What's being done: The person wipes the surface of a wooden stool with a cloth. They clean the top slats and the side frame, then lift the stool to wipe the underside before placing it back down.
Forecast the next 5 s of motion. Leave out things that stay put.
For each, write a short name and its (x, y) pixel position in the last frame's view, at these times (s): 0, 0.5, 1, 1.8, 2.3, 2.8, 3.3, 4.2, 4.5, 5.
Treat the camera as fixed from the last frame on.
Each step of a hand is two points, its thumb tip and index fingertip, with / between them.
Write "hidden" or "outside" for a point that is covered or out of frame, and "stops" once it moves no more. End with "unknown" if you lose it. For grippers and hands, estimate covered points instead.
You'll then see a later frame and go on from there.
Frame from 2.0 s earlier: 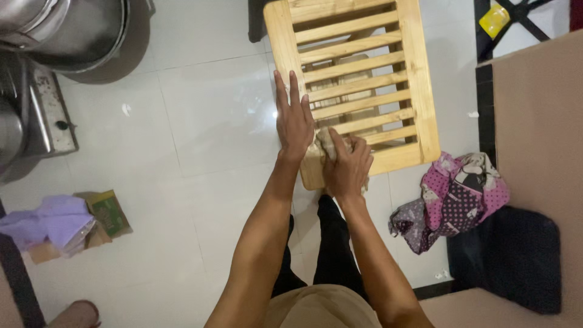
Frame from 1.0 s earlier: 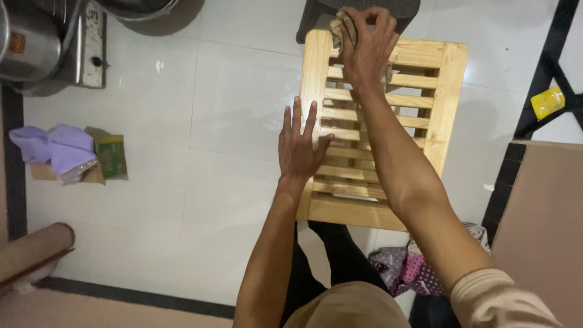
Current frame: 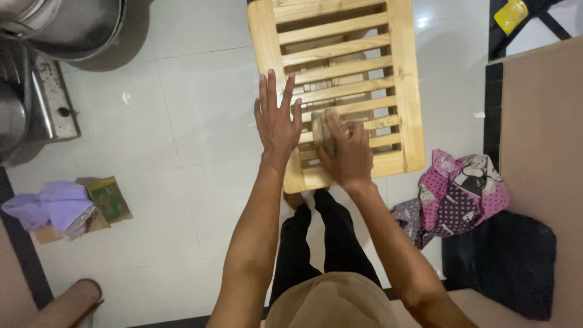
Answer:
beige wiping cloth: (328, 131) (341, 141) (352, 64) (329, 2) (369, 76) (381, 160) (406, 112) (367, 0) (364, 3) (388, 79)
left hand: (298, 101)/(292, 76) (314, 106)/(292, 75) (326, 116)/(291, 73) (326, 114)/(291, 72) (326, 118)/(291, 75) (366, 116)/(345, 83) (367, 113)/(349, 82) stops
right hand: (317, 148)/(328, 117) (336, 146)/(342, 125) (346, 66)/(354, 41) (329, 16)/outside (355, 90)/(364, 59) (362, 174)/(382, 144) (394, 113)/(409, 92) outside outside (383, 91)/(393, 55)

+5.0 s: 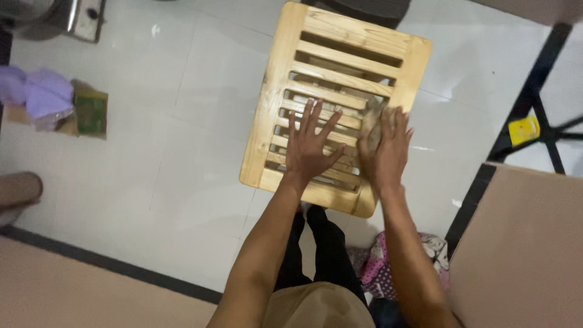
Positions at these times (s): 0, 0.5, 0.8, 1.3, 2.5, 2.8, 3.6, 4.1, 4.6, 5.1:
beige wiping cloth: (373, 126) (346, 191) (358, 180) (398, 86) (371, 129) (350, 179) (381, 77) (352, 26) (364, 46) (363, 134)
left hand: (345, 145)/(341, 111) (344, 145)/(342, 110) (344, 146)/(341, 111) (343, 145)/(336, 107) (344, 146)/(332, 107) (343, 145)/(332, 107) (355, 127)/(320, 96) (358, 127)/(321, 97) (356, 126)/(322, 99) (339, 115)/(318, 97)
right hand: (364, 135)/(386, 108) (331, 199)/(358, 178) (353, 172)/(377, 154) (392, 79)/(411, 54) (360, 138)/(379, 111) (330, 199)/(355, 166) (376, 74)/(388, 46) (346, 25)/outside (362, 63)/(366, 24) (358, 156)/(364, 124)

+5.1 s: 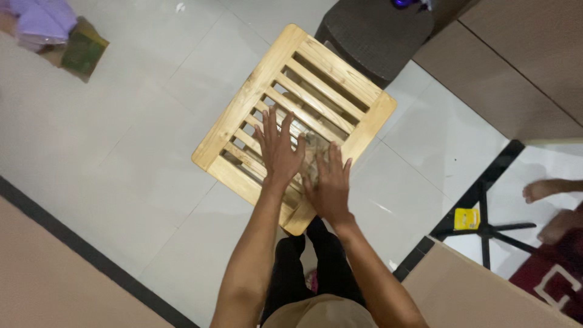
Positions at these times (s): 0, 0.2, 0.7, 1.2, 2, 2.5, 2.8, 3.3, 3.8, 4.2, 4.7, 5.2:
beige wiping cloth: (316, 159) (320, 162) (342, 102) (297, 54) (311, 75) (340, 103) (325, 148) (320, 111) (273, 72) (260, 85) (293, 112) (329, 141)
left hand: (303, 135)/(290, 113) (305, 129)/(282, 109) (316, 129)/(288, 103) (316, 129)/(289, 104) (302, 123)/(287, 102) (300, 126)/(288, 104) (300, 126)/(286, 104) (300, 124)/(271, 104) (297, 125)/(265, 110) (294, 127)/(266, 111) (281, 134)/(265, 114) (281, 142)/(248, 134)
right hand: (305, 176)/(320, 150) (307, 172)/(321, 147) (340, 103)/(352, 79) (294, 59)/(295, 28) (310, 87)/(308, 55) (337, 123)/(344, 89) (324, 171)/(327, 142) (319, 125)/(324, 94) (266, 84)/(268, 54) (258, 88)/(244, 76) (303, 133)/(285, 112) (340, 162)/(329, 125)

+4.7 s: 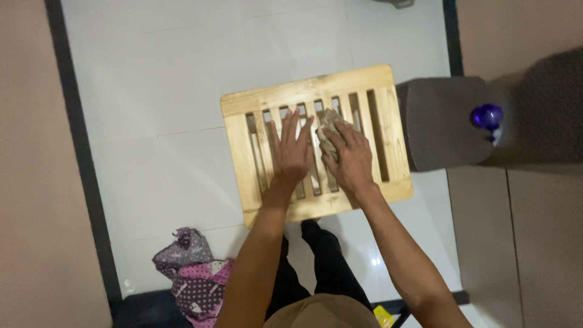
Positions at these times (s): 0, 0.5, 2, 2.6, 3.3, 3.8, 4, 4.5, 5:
beige wiping cloth: (332, 135) (340, 181) (302, 93) (308, 132) (307, 208) (307, 173) (298, 145) (276, 99) (268, 100)
left hand: (308, 143)/(310, 117) (303, 149)/(283, 120) (298, 145)/(278, 116) (285, 142)/(278, 118) (287, 142)/(280, 118) (277, 142)/(271, 123) (277, 143)/(269, 125) (279, 143)/(264, 123) (248, 157)/(224, 143)
right hand: (325, 157)/(326, 130) (334, 203)/(350, 169) (299, 100)/(297, 80) (307, 145)/(305, 119) (308, 229)/(302, 203) (297, 177)/(292, 155) (297, 152)/(288, 133) (265, 96)/(261, 75) (258, 95)/(254, 80)

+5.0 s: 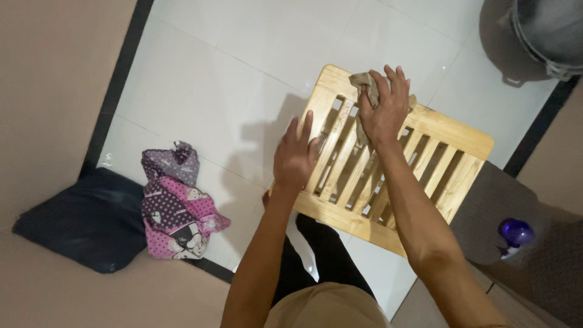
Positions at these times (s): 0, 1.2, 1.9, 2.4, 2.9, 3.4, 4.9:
beige wiping cloth: (370, 100) (317, 202) (338, 142) (329, 85) (322, 90) (306, 145) (395, 234)
left hand: (318, 140)/(309, 113) (313, 133)/(310, 110) (309, 133)/(299, 111) (305, 133)/(298, 112) (297, 125)/(293, 106) (289, 129)/(290, 112) (397, 209)/(402, 187)
right hand: (365, 89)/(372, 73) (308, 208)/(310, 187) (331, 138)/(330, 115) (322, 80)/(314, 58) (315, 92)/(307, 75) (291, 154)/(293, 135) (382, 246)/(391, 232)

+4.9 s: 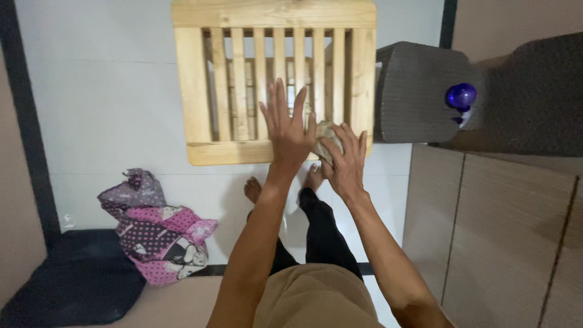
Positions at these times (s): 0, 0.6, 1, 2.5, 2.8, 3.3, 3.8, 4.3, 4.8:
beige wiping cloth: (328, 142) (359, 62) (352, 10) (328, 141) (322, 134) (321, 77) (307, 20) (294, 18) (296, 73)
left hand: (312, 114)/(303, 89) (331, 107)/(312, 80) (326, 98)/(313, 72) (306, 108)/(297, 88) (282, 105)/(256, 76) (278, 102)/(254, 73) (280, 100)/(249, 69) (279, 99)/(252, 67) (277, 100)/(255, 75)
right hand: (323, 160)/(321, 141) (352, 80)/(358, 52) (347, 20)/outside (314, 158)/(324, 134) (307, 146)/(316, 124) (315, 95)/(315, 67) (296, 27)/(298, 4) (287, 20)/outside (288, 86)/(289, 57)

